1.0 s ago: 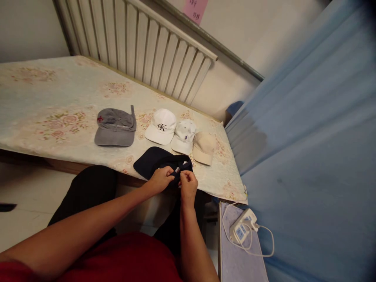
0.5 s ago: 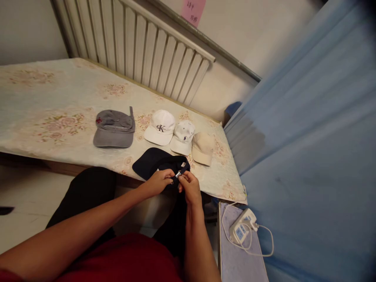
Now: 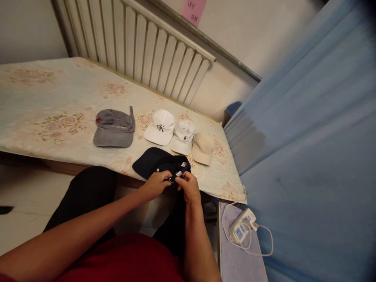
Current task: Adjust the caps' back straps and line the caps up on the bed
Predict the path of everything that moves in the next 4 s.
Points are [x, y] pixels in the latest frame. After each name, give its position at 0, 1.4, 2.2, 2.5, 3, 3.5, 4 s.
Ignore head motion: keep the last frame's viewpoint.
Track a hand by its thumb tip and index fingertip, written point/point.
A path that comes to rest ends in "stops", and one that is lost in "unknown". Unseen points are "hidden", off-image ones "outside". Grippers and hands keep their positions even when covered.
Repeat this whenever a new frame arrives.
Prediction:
left hand: [170, 182]/[171, 183] [174, 181]/[171, 185] [173, 179]/[171, 184] [176, 173]/[173, 178] [171, 177]/[171, 180] [168, 175]/[169, 179] [166, 179]/[165, 180]
right hand: [176, 178]/[177, 176] [175, 179]/[174, 179] [176, 176]/[176, 177] [179, 169]/[178, 172] [172, 170]/[172, 173] [170, 170]/[170, 172] [173, 165]/[175, 168]

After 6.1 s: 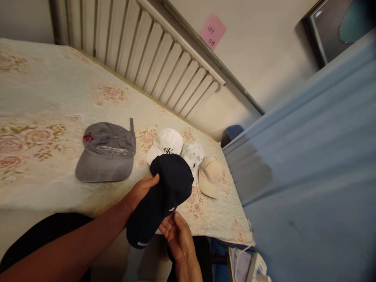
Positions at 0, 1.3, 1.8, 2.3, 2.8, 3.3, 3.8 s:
dark navy baseball cap: [162, 196] [179, 215] stops
left hand: [162, 174]/[170, 171] [170, 183]/[179, 183] stops
right hand: [177, 212]/[172, 211] [193, 213]/[191, 206] [193, 211]/[191, 206] [192, 213]/[188, 211] [191, 213]/[187, 211] unknown

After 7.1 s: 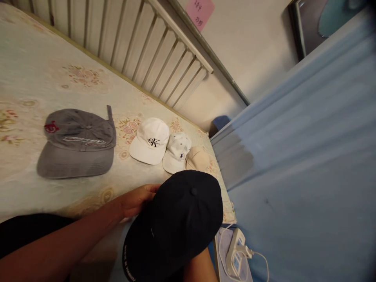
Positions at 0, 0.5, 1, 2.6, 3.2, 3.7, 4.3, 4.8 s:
dark navy baseball cap: [175, 225] [174, 222] [170, 193] [160, 197] [162, 203] [163, 206] [160, 201] [160, 200]
left hand: [163, 201]/[171, 192] [162, 197]/[170, 188] [157, 179]/[162, 174] [156, 175]/[166, 181] [157, 181]/[166, 182] [157, 176]/[164, 179] [158, 182]/[165, 178] [160, 187]/[168, 186]

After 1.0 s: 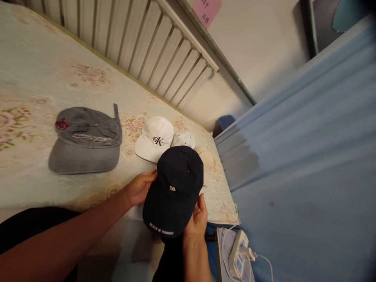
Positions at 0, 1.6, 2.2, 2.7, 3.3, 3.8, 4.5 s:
dark navy baseball cap: [174, 191] [165, 195] [167, 200] [167, 204] [164, 199] stops
left hand: [162, 177]/[167, 172] [161, 173]/[170, 179] [162, 179]/[170, 180] [162, 174]/[169, 177] [162, 180]/[170, 177] [164, 185]/[172, 184] [165, 184]/[172, 184]

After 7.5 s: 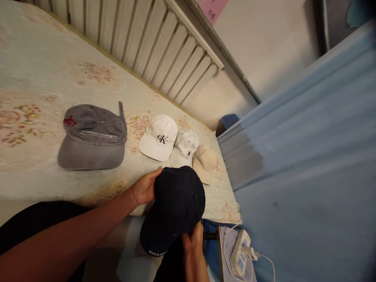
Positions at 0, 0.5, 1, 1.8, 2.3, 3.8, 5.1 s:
left hand: [165, 169]/[172, 175] [166, 172]/[173, 173] [164, 170]/[173, 175] [171, 198]/[181, 191] [172, 196]/[180, 191] [170, 193]/[176, 189] [170, 194]/[177, 188]

